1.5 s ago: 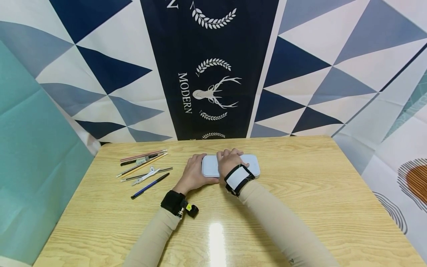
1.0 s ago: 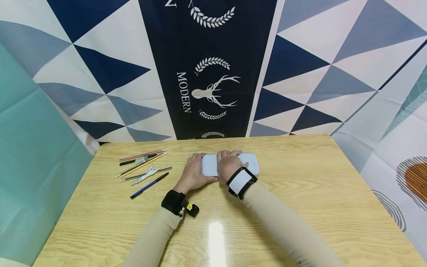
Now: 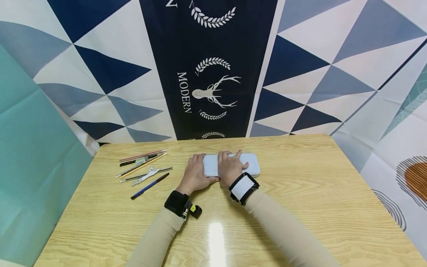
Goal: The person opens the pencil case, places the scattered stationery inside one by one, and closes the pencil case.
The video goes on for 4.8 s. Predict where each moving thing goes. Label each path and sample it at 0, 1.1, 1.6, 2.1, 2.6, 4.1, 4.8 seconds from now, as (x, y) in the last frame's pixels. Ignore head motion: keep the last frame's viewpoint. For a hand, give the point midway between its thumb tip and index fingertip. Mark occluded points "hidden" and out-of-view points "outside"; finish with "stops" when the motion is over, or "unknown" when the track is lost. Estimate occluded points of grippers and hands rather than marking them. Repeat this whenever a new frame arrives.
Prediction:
light blue metal pencil case: (232, 165) (231, 165) (230, 165) (229, 166) (229, 165) (228, 158) (229, 157)
right hand: (228, 165) (229, 165) (231, 163) (230, 164) (231, 163) (235, 138) (232, 139)

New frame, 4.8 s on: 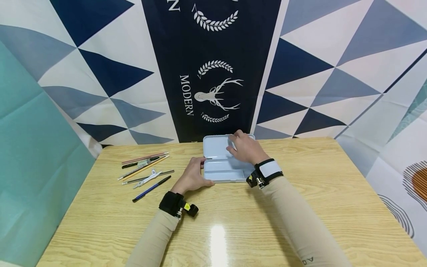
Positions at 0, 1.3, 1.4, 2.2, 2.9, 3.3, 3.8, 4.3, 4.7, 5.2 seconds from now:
right hand: (234, 142) (237, 144) (240, 144) (262, 137) (265, 138) (264, 152) (262, 162) stops

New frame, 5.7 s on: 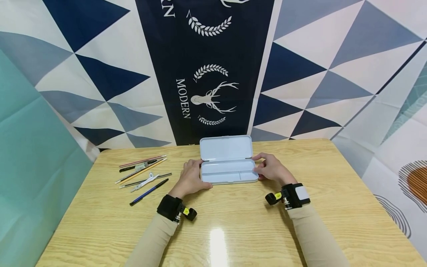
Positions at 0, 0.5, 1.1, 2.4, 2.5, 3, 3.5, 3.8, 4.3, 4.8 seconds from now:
left hand: (215, 173) (217, 165) (208, 165) (168, 164) (165, 166) (145, 172) (150, 183) stops

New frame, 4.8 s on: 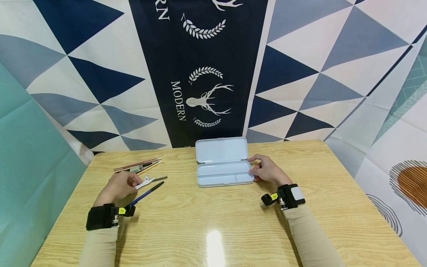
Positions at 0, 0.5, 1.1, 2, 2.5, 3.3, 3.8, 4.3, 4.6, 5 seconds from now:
white drawing compass: (141, 185) (142, 184) (144, 183) (144, 177) (148, 171) (151, 164) (160, 164) (170, 162) (176, 160) (183, 159)
left hand: (145, 187) (145, 187) (148, 187) (149, 182) (152, 176) (155, 167) (163, 166) (173, 165) (179, 163) (185, 162)

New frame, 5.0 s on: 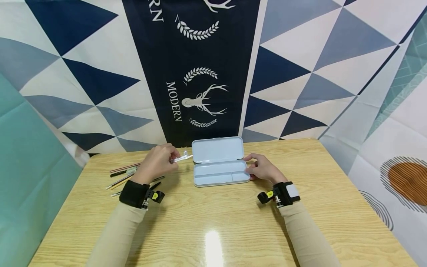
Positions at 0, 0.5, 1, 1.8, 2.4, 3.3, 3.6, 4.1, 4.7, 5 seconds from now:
white drawing compass: (179, 159) (188, 161) (197, 164) (207, 167) (212, 173) (214, 177) stops
left hand: (182, 162) (191, 163) (200, 165) (210, 168) (214, 173) (217, 177) stops

